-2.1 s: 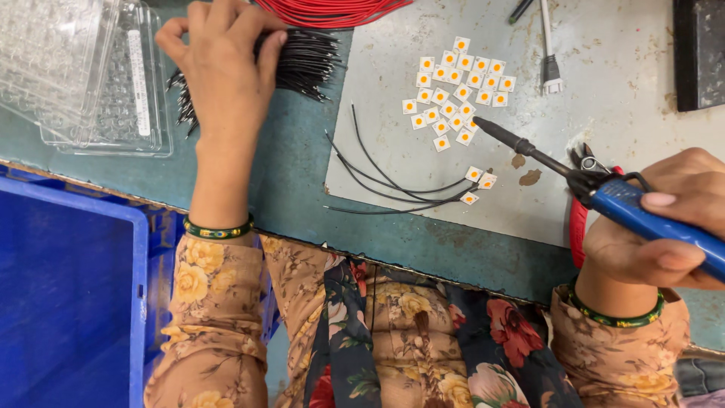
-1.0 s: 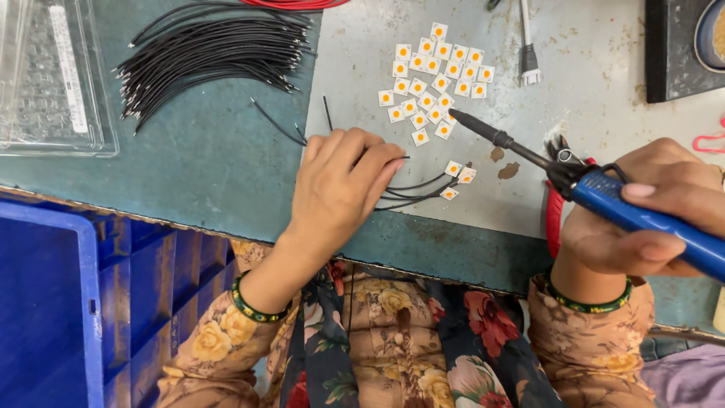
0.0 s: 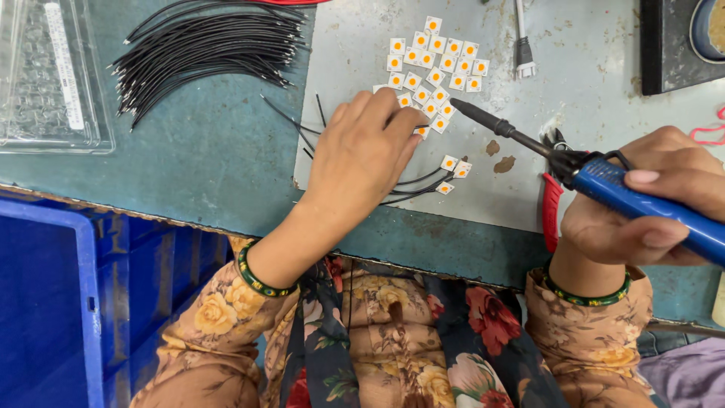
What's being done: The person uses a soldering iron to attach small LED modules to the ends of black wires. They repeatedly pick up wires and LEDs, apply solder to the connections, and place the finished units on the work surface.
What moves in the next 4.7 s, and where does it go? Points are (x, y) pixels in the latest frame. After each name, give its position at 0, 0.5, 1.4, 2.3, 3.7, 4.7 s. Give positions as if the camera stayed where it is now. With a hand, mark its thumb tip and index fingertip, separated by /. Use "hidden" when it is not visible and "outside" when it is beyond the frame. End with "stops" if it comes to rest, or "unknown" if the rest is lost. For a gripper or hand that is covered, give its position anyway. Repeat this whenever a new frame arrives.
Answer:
blue soldering iron: (596, 179) (590, 180) (574, 195) (512, 214) (535, 212) (524, 205)
white LED module with orange dot: (421, 131) (416, 148) stops
short black wire: (319, 133) (298, 133) (324, 107) (323, 105) (320, 111) (313, 136)
left hand: (420, 142)/(418, 123) (388, 148)/(394, 112) (388, 153)/(389, 144) (382, 146)/(386, 142) (383, 156)/(383, 148) (389, 157)/(392, 146)
right hand: (662, 216)/(643, 192) (656, 222)/(638, 194) (647, 239)/(620, 209) (542, 246)/(561, 207) (577, 238)/(574, 222) (560, 231)/(570, 204)

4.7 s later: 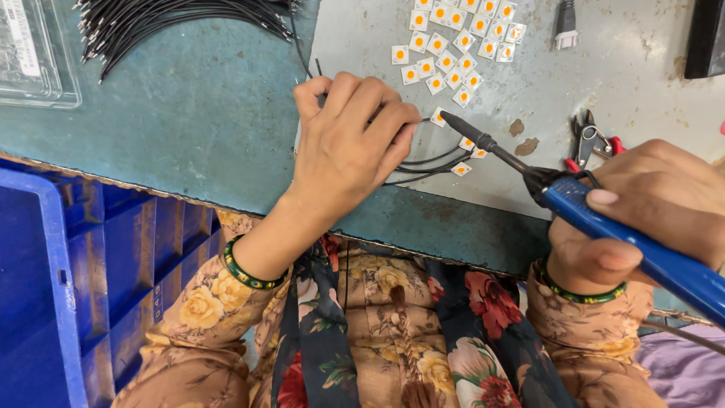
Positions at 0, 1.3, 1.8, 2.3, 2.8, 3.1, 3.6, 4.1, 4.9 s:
blue soldering iron: (565, 197) (550, 196) (551, 196) (545, 197) (529, 207) (558, 206) (607, 192) (663, 191) (703, 134)
white LED module with orange dot: (438, 117) (437, 112) (437, 112) (437, 112) (437, 112) (437, 112) (442, 115) (483, 133) (483, 133)
short black wire: (321, 97) (311, 100) (309, 103) (307, 105) (286, 145) (285, 150) (292, 160) (448, 174) (420, 207)
right hand: (612, 232)/(615, 199) (595, 232)/(610, 189) (593, 230)/(608, 189) (583, 243)/(599, 192) (554, 260)/(573, 210) (591, 230)/(595, 205) (682, 249)/(647, 225) outside/(715, 214) outside/(700, 155)

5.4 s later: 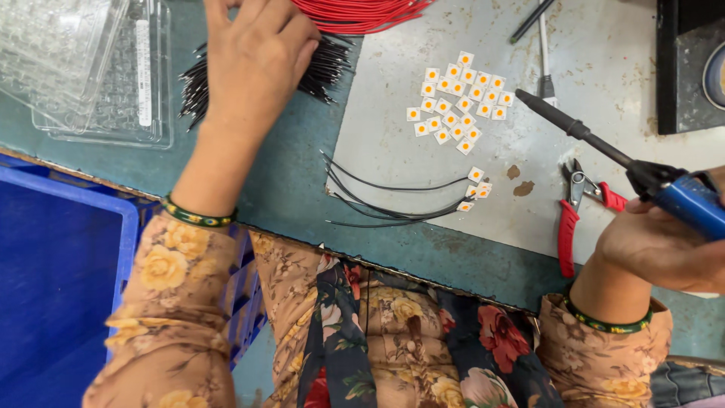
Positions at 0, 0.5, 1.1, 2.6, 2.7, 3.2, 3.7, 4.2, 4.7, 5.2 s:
blue soldering iron: (684, 196) (698, 198) outside (715, 186) (716, 186) (713, 183) (701, 188) (553, 222) (506, 220) (502, 220)
white LED module with orange dot: (466, 145) (466, 145) hidden (432, 176) (433, 174) (423, 173) stops
short black wire: hidden hidden (402, 107) (361, 171) (356, 179) (368, 182) (334, 171) (331, 148) (324, 146) (325, 152)
left hand: (305, 47)/(303, 41) outside (462, 154)/(465, 147) (418, 174)/(424, 169) (426, 188)/(422, 168) (433, 186)/(430, 166) (383, 173)/(404, 157) (395, 178)/(395, 170) stops
right hand: outside/(695, 208) outside/(706, 206) outside/(719, 217) outside/(692, 198) outside/(691, 196) outside/(705, 185) outside/(680, 199) (609, 256)/(615, 227) (531, 255)/(553, 214) (528, 250)/(551, 214)

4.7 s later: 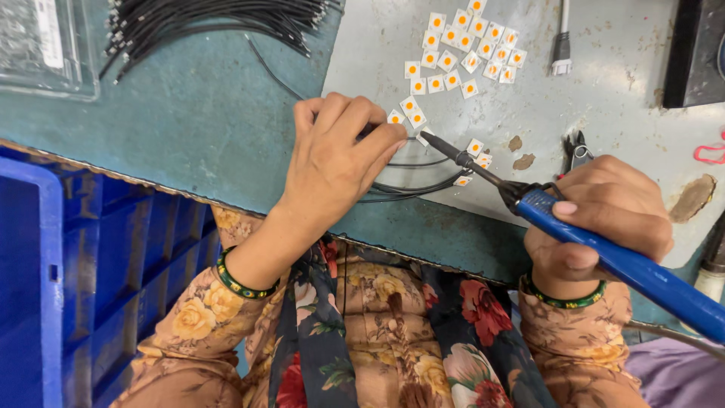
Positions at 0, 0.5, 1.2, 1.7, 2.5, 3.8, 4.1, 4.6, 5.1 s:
blue soldering iron: (537, 207) (530, 206) (532, 205) (526, 204) (513, 208) (607, 197) (611, 194) stops
short black wire: (310, 102) (311, 109) (313, 108) (312, 109) (310, 104) (359, 168) stops
left hand: (398, 145)/(401, 135) (397, 144)/(398, 136) (386, 142)/(396, 138) (384, 142)/(392, 141) (380, 142)/(392, 139) (305, 80)/(306, 56) (260, 4)/outside outside outside
right hand: (572, 254)/(589, 201) (568, 248)/(586, 201) (571, 251)/(591, 203) (560, 249)/(582, 199) (537, 258)/(557, 205) (677, 242)/(660, 216) (682, 240)/(668, 216) (680, 243)/(666, 217) (687, 240)/(664, 216)

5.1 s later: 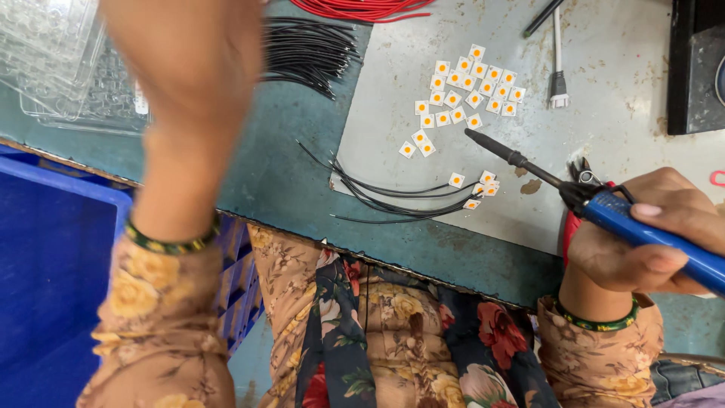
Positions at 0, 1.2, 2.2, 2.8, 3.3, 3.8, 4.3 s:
blue soldering iron: (604, 210) (589, 206) (503, 214) (505, 214) (497, 215) (476, 229) (520, 221)
short black wire: hidden (323, 153) (314, 150) (311, 150) stops
left hand: (274, 21)/(274, 17) (388, 166)/(394, 154) (384, 166)/(385, 158) (381, 167)/(383, 161) stops
right hand: (672, 250)/(655, 229) (650, 248)/(644, 221) (535, 251)/(548, 210) (536, 246)/(546, 210) (530, 253)/(543, 212) (490, 262)/(505, 224) (551, 263)/(579, 221)

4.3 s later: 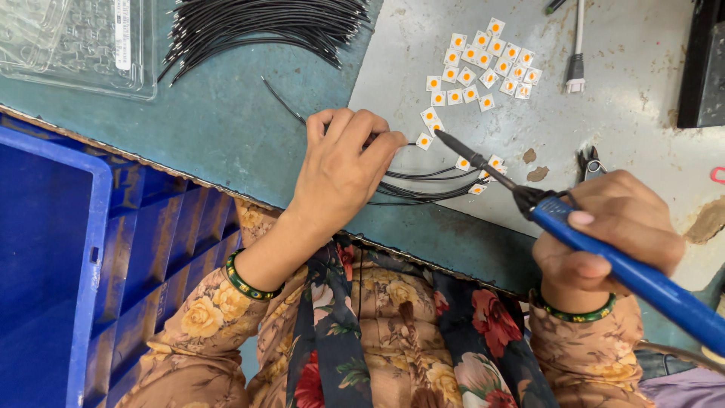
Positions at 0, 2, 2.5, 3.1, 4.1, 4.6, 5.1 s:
blue soldering iron: (552, 215) (616, 211) (613, 203) (614, 208) (548, 201) (544, 203) (536, 208)
white LED module with orange dot: (424, 141) (461, 163) stops
short black wire: (325, 130) (391, 172) stops
short black wire: hidden hidden (348, 121) (341, 119) (342, 136) stops
right hand: (588, 262)/(613, 218) (674, 257)/(683, 223) (674, 248)/(677, 223) (676, 254)/(661, 224) (585, 236)/(607, 200) (581, 236)/(601, 202) (569, 247)/(588, 206)

